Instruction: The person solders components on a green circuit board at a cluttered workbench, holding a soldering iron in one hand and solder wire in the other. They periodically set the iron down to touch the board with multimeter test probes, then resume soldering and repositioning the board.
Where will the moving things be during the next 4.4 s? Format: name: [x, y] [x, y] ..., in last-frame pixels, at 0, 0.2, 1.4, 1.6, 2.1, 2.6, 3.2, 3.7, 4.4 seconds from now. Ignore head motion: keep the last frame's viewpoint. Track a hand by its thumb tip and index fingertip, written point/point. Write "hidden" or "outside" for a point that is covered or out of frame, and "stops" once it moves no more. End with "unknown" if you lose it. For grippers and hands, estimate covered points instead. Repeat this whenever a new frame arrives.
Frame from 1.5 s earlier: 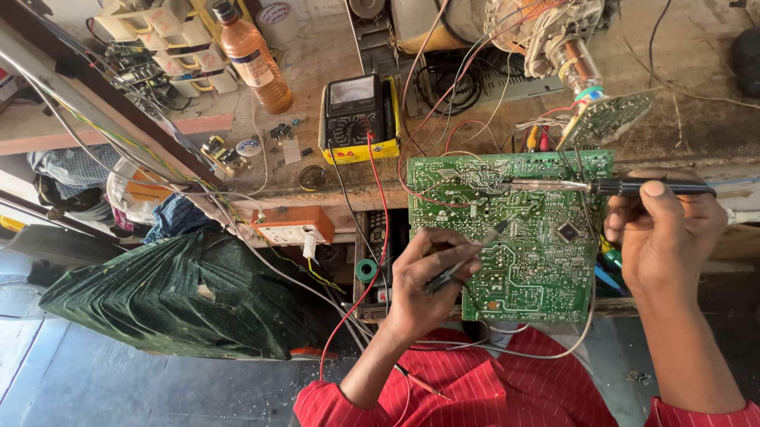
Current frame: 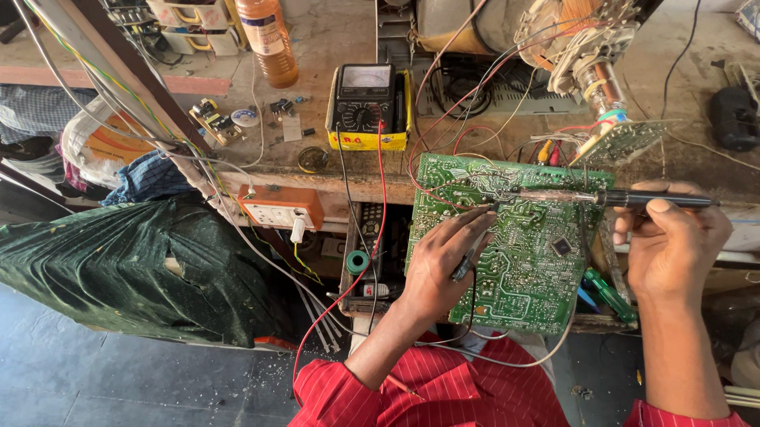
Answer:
black-handled soldering iron: [612, 197] [612, 196] [612, 195] [613, 195] [612, 196] [606, 204] [602, 199] [601, 214] [606, 217]
black multimeter test probe: [470, 253] [470, 252] [464, 252] [461, 245] [458, 226] [450, 194] [452, 182] [448, 194] [454, 209]
left hand: [476, 253]/[490, 214] [478, 247]/[491, 213] [475, 243]/[489, 212] [483, 233]/[488, 210] [481, 223]/[483, 201] [469, 200]/[477, 192] [467, 188]/[475, 185] [462, 198]/[472, 195] [462, 212]/[475, 202]
right hand: [655, 210]/[645, 206] [655, 207]/[643, 204] [659, 208]/[645, 205] [660, 207]/[647, 205] [660, 207]/[648, 204] [657, 218]/[640, 220] [652, 210]/[637, 214] [651, 225]/[634, 229] [657, 225]/[628, 227]

